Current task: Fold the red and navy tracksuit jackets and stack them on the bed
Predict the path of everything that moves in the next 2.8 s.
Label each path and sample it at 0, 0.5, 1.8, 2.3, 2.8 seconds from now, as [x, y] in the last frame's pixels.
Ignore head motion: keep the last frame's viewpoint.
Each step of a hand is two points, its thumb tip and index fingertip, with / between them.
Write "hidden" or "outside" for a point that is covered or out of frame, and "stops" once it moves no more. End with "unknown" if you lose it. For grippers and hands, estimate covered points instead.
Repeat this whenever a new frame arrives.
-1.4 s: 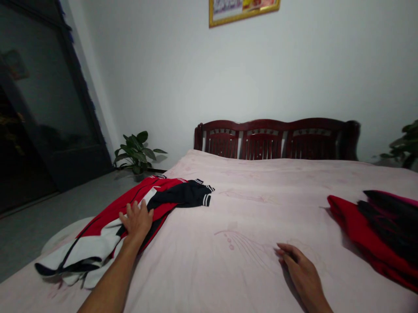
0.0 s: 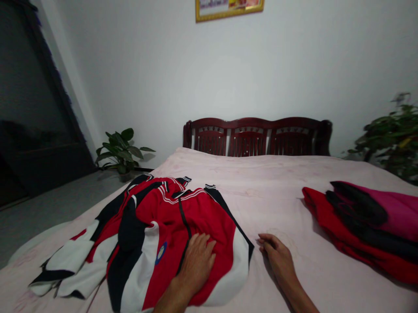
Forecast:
red, navy and white tracksuit jacket: [183, 243] [183, 243] [183, 243] [184, 243] [195, 250]
left hand: [212, 252]/[216, 242] [212, 255]/[217, 245] [212, 255]/[217, 246] [213, 255]/[217, 246] [170, 204]/[173, 197]
right hand: [261, 241]/[259, 236] [261, 241]/[258, 237] [249, 243]/[245, 240] [249, 245]/[251, 253] [277, 279]/[280, 292]

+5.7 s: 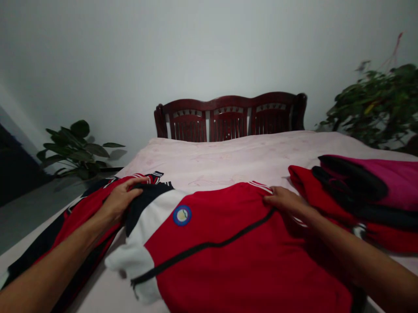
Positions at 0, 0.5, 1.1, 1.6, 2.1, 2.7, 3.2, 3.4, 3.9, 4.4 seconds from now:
red, navy and white tracksuit jacket: [225, 248] [219, 225] [221, 233] [218, 218] [212, 212] [219, 231] [216, 235] [212, 244] [213, 238] [208, 235]
left hand: [145, 189]/[147, 178] [152, 234]/[159, 225] [167, 258]/[170, 265] [163, 225]/[170, 218] [177, 233]/[180, 218] [135, 262]/[148, 251] [122, 273]/[137, 272] [121, 295]/[133, 294] [163, 279]/[170, 278] [135, 279]/[149, 261]
right hand: [264, 196]/[267, 195] [306, 227]/[291, 214] [336, 299]/[307, 257] [302, 188]/[282, 183] [287, 245]/[269, 223] [318, 257]/[294, 241] [323, 260]/[310, 260] [327, 268]/[303, 251] [316, 243]/[305, 241] [271, 211]/[261, 204]

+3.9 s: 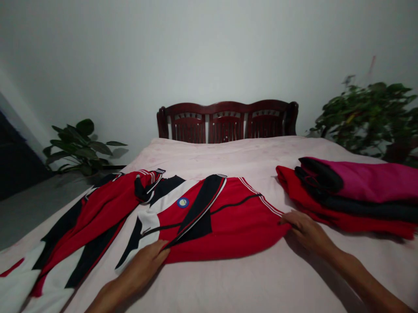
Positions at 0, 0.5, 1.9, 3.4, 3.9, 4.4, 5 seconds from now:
red, navy and white tracksuit jacket: [209, 222] [205, 221] [202, 221] [212, 247] [213, 243] [210, 237] [212, 243]
left hand: [169, 249]/[174, 251] [145, 252]/[155, 240] [134, 267]/[147, 254] [124, 267]/[137, 247] [189, 272]/[201, 246] [164, 202]/[158, 201] [158, 221]/[158, 217]
right hand: [289, 225]/[282, 224] [258, 202]/[250, 197] [275, 226]/[265, 218] [291, 228]/[292, 224] [255, 244]/[249, 227] [230, 198]/[226, 187] [240, 212]/[239, 215]

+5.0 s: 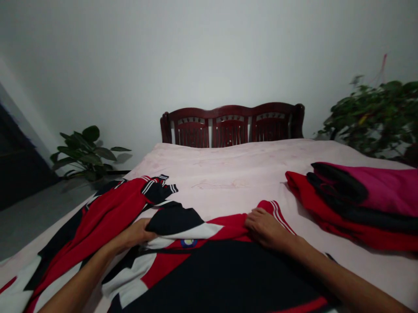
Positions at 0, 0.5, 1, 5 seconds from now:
left hand: [160, 234]/[160, 229] [168, 201]/[167, 201] [164, 215]/[166, 207] [149, 247]/[163, 240]
right hand: [249, 224]/[248, 227] [257, 216]/[254, 212] [265, 218]/[262, 220] [286, 207]/[285, 199]

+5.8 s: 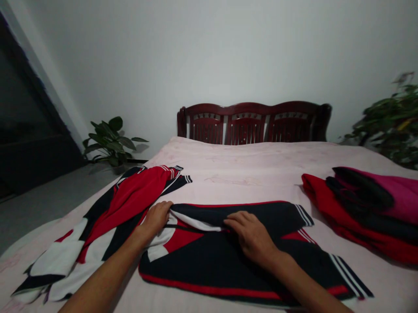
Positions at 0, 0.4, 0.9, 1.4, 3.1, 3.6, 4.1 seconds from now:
left hand: [167, 211]/[173, 206] [168, 210]/[173, 204] [165, 208]/[171, 203] [206, 218]/[206, 206] [223, 249]/[228, 246] [215, 224]/[210, 212] [241, 234]/[240, 218]
right hand: [238, 230]/[225, 221] [227, 217]/[217, 211] [230, 228]/[218, 223] [241, 212]/[240, 200] [299, 221]/[307, 227] [297, 221]/[303, 229] [302, 229]/[304, 237]

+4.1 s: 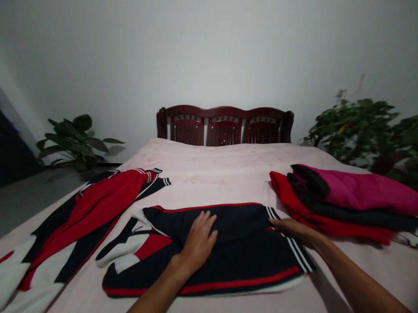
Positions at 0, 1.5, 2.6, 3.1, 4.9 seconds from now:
red, navy and white tracksuit jacket: [209, 248] [191, 250] [185, 251] [218, 243] [260, 192]
left hand: [214, 230]/[215, 215] [195, 224]/[194, 233] [214, 240]/[205, 220] [207, 208]/[228, 211] [175, 228]/[173, 219]
right hand: [267, 220]/[269, 227] [226, 223]/[223, 216] [218, 227]/[212, 223] [229, 206]/[224, 197] [298, 177]/[294, 170]

